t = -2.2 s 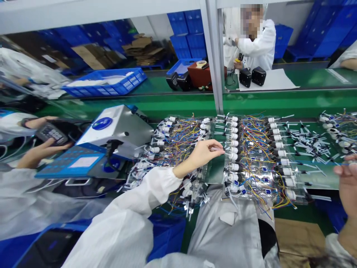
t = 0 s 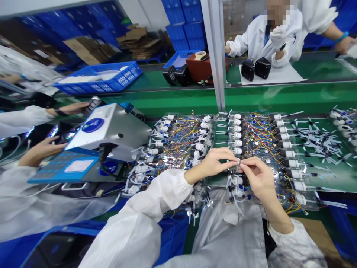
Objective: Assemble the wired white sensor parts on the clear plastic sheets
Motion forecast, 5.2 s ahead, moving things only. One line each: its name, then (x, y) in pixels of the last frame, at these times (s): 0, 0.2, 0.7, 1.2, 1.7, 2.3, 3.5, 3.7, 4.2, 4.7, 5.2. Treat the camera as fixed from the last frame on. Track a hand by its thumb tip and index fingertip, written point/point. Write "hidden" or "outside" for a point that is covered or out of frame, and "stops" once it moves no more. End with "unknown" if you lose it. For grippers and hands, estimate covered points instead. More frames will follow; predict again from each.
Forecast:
white cylindrical sensor with wires and tubes: (237, 161) (237, 160) (240, 161) (243, 163) (243, 165) (241, 164) (242, 168) stops
white cylindrical sensor with wires and tubes: (238, 151) (238, 151) (238, 151) (238, 151) (238, 151) (238, 151) (238, 151) (239, 142) (243, 147) (207, 127) (194, 108)
left hand: (237, 165)/(239, 163) (237, 165)/(238, 164) (237, 167)/(240, 166) (235, 170)/(237, 169) (236, 159)/(237, 155) (229, 152)/(231, 147) (231, 148)/(232, 148) (225, 135)/(226, 134) (230, 132)/(228, 131) (133, 69)/(149, 86) (112, 63)/(123, 61)
right hand: (242, 165)/(240, 165) (242, 166)/(241, 166) (242, 166)/(241, 167) (238, 168)/(239, 169) (261, 173)/(256, 167) (265, 160)/(263, 161) (268, 183)/(264, 174) (274, 173)/(272, 169) (253, 162)/(247, 155) (253, 168)/(250, 157) (262, 158)/(260, 157)

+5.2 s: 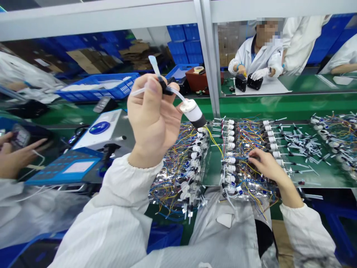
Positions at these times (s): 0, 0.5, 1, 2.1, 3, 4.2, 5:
white cylindrical sensor with wires and tubes: (192, 112) (227, 146) (229, 151) (232, 152) (229, 152) (229, 147) (229, 147)
white cylindrical sensor with wires and tubes: (231, 146) (231, 146) (231, 146) (231, 146) (231, 146) (221, 125) (210, 126)
left hand: (152, 85)/(153, 82) (222, 141)/(220, 141) (228, 152)/(230, 151) (231, 158)/(231, 161) (230, 157)/(232, 158) (208, 122)/(210, 125) (195, 119)/(198, 122)
right hand: (250, 157)/(249, 156) (323, 141)/(328, 138) (244, 157)/(243, 153) (234, 157)/(230, 159) (233, 159)/(232, 160) (263, 159)/(260, 158) (236, 140)/(234, 132)

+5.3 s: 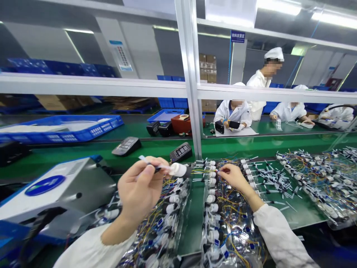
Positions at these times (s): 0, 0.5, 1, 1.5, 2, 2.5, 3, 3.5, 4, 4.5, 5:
white cylindrical sensor with wires and tubes: (179, 170) (163, 161) (156, 158) (205, 171) (209, 179) (210, 178) stops
left hand: (155, 166)/(158, 166) (134, 155)/(138, 156) (127, 151)/(130, 150) (191, 172)/(189, 170) (204, 183)/(203, 182) (208, 181)/(210, 182) (208, 185)/(209, 186) stops
right hand: (219, 172)/(219, 172) (229, 172)/(229, 172) (242, 164)/(239, 165) (276, 156)/(280, 156) (261, 159)/(265, 156) (211, 180)/(211, 176) (210, 184)/(210, 183) (210, 185)/(210, 185) (211, 186)/(211, 187) (210, 187)/(210, 188) (212, 188)/(214, 187)

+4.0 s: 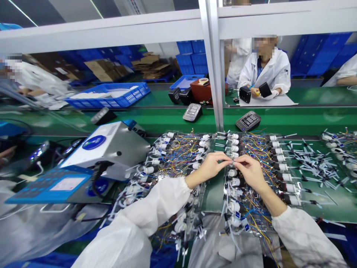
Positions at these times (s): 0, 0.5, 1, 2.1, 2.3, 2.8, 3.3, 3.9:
white cylindrical sensor with wires and tubes: (235, 148) (235, 148) (235, 148) (235, 149) (231, 144) (226, 134) (221, 127) (224, 132)
left hand: (232, 162)/(233, 163) (232, 164)/(233, 164) (232, 164)/(234, 165) (228, 155)/(228, 153) (227, 138)/(226, 140) (219, 124)/(217, 126) (208, 116)/(208, 116) (214, 121)/(214, 122)
right hand: (234, 163)/(234, 163) (233, 164)/(233, 164) (236, 165)/(237, 165) (268, 153)/(260, 159) (299, 150)/(287, 156) (252, 160)/(249, 156) (256, 163)/(255, 160) (240, 156)/(240, 156)

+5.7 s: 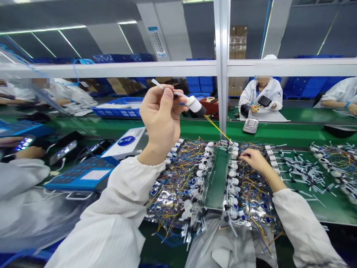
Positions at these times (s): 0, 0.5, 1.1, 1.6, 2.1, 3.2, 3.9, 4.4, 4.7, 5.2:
white cylindrical sensor with wires and tubes: (196, 106) (200, 116) (233, 146) (234, 152) (234, 153) (235, 154) (236, 154) (235, 156) (236, 157) (234, 153)
left hand: (171, 88)/(172, 89) (185, 104)/(185, 105) (224, 140)/(221, 138) (231, 151)/(231, 150) (233, 153)/(232, 153) (234, 155)/(233, 156) (233, 156)/(232, 156) (231, 156)/(232, 158) (231, 152)/(233, 154) (225, 150)/(221, 149)
right hand: (241, 157)/(241, 157) (252, 157)/(252, 155) (323, 142)/(325, 143) (262, 142)/(261, 138) (237, 153)/(236, 153) (235, 154)/(234, 156) (235, 155)/(234, 157) (234, 156)/(234, 157) (236, 155)/(235, 156) (244, 166)/(242, 167)

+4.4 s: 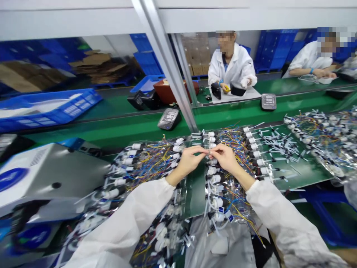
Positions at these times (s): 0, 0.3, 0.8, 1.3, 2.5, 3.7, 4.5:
white cylindrical sensor with wires and tubes: (212, 140) (212, 140) (212, 140) (209, 141) (173, 102) (179, 118) (186, 117)
left hand: (207, 152)/(209, 153) (206, 148)/(208, 148) (198, 146)/(194, 145) (201, 131)/(202, 133) (24, 64)/(81, 72) (92, 92)/(119, 97) (147, 110)/(155, 108)
right hand: (210, 152)/(211, 153) (211, 150)/(211, 151) (224, 160)/(222, 161) (240, 155)/(237, 155) (229, 134)/(230, 135) (236, 139)/(237, 134) (290, 114)/(295, 113)

